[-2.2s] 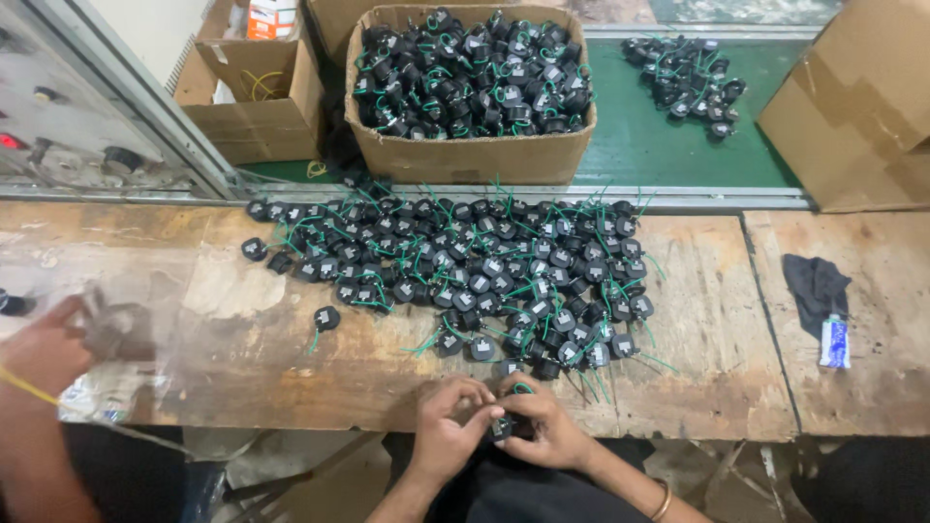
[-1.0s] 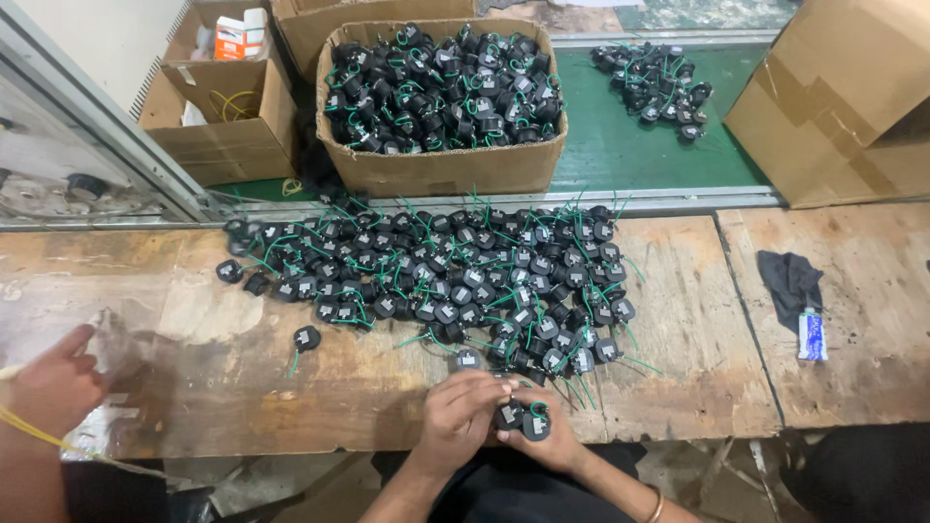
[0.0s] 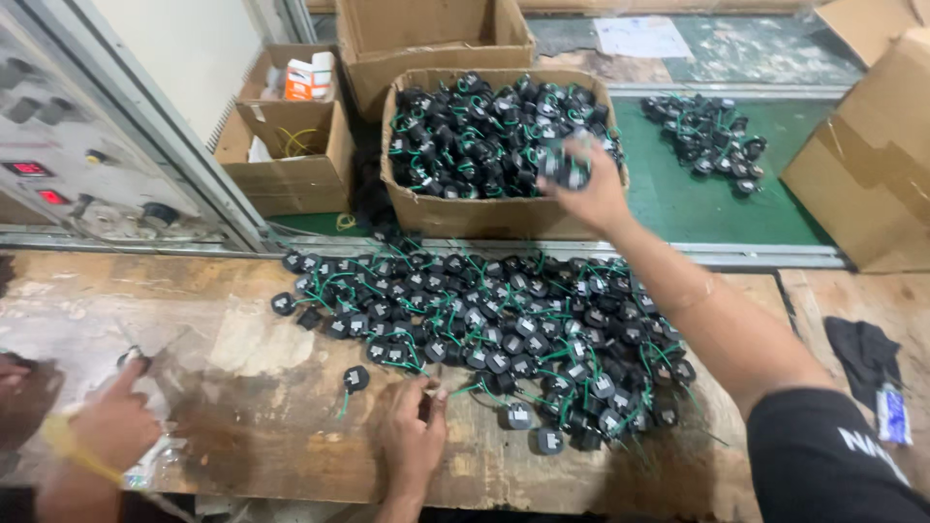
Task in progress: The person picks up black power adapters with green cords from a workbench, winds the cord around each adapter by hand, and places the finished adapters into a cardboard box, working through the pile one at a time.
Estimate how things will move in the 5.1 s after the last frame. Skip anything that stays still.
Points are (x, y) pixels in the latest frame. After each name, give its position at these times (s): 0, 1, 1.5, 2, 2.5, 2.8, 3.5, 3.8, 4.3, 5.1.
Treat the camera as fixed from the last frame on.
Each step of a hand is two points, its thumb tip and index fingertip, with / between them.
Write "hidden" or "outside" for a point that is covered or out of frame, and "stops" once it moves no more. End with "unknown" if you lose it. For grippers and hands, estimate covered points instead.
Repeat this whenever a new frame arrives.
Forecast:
bunch of black adapters with green cords: hidden hidden hidden hidden (533, 454) (517, 454) (532, 452) (531, 477) (529, 476) (536, 463)
black adapter with green cord: (356, 378) (356, 378) (356, 378) (356, 378) (356, 378) (356, 378) (356, 378) (356, 378) (356, 378) (437, 423)
left hand: (444, 392)/(432, 382) (435, 350)/(418, 346) (412, 345)/(397, 339) (389, 368)/(389, 356) (517, 441)/(527, 433) (528, 450)/(509, 445) (534, 456)/(517, 444) (533, 473)/(523, 457) (361, 378)/(327, 352) (425, 394)/(422, 380)
right hand: (536, 187)/(552, 155) (580, 361)/(567, 333) (521, 465)/(510, 451) (519, 456)/(507, 417) (513, 469)/(511, 440) (508, 478)/(512, 451) (518, 473)/(518, 447) (522, 501)/(514, 468) (521, 484)/(511, 460) (517, 478)/(513, 451)

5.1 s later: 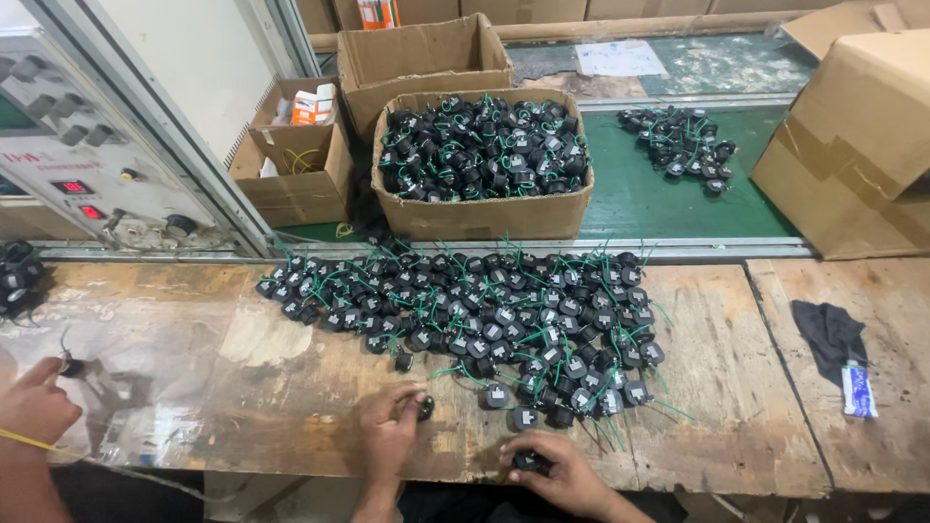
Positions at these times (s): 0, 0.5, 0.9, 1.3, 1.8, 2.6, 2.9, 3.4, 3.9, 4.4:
bunch of black adapters with green cords: (529, 462) (536, 461) (529, 475) (530, 467) (537, 457) (542, 454) (530, 458) (529, 466) (542, 442) (547, 450)
black adapter with green cord: (403, 362) (403, 362) (403, 362) (403, 362) (381, 393) hidden hidden hidden hidden hidden
black adapter with green cord: (376, 343) (376, 343) (376, 343) (376, 343) (376, 343) (376, 343) (376, 343) (376, 343) (376, 343) (390, 363)
left hand: (422, 397)/(419, 383) (520, 442)/(525, 432) (522, 454)/(500, 445) (406, 377)/(392, 353) (406, 397)/(390, 381) (531, 443)/(501, 409) (502, 443)/(511, 426) (519, 454)/(507, 442) (470, 432)/(467, 410) (384, 378)/(381, 361)
right hand: (511, 477)/(507, 450) (518, 480)/(517, 449) (510, 495)/(509, 463) (516, 482)/(502, 451) (517, 471)/(511, 452) (524, 473)/(527, 435) (523, 478)/(522, 443) (517, 490)/(519, 456) (547, 456)/(534, 424) (540, 471)/(541, 456)

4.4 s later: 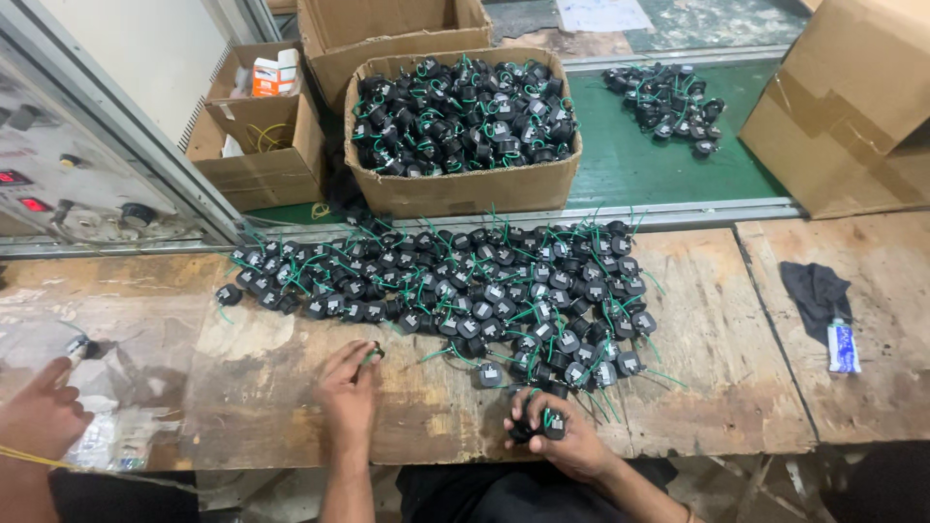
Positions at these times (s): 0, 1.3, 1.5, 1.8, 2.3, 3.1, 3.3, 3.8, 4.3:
bunch of black adapters with green cords: (539, 423) (545, 438) (545, 422) (547, 367) (460, 88) hidden hidden hidden hidden
black adapter with green cord: hidden hidden hidden hidden hidden (394, 343) (501, 406) (504, 428) (503, 437)
left hand: (371, 360)/(366, 344) (450, 377)/(440, 367) (414, 347)/(399, 323) (415, 345)/(415, 334) (405, 346)/(401, 329) (373, 360)/(364, 354) (473, 386)/(471, 379) (507, 394)/(507, 387) (506, 422)/(486, 422)
right hand: (534, 444)/(534, 428) (529, 462)/(518, 436) (554, 440)/(524, 408) (526, 390)/(516, 351) (438, 95)/(443, 63) (503, 452)/(488, 400) (497, 442)/(489, 381) (499, 450)/(491, 404) (494, 454)/(494, 426)

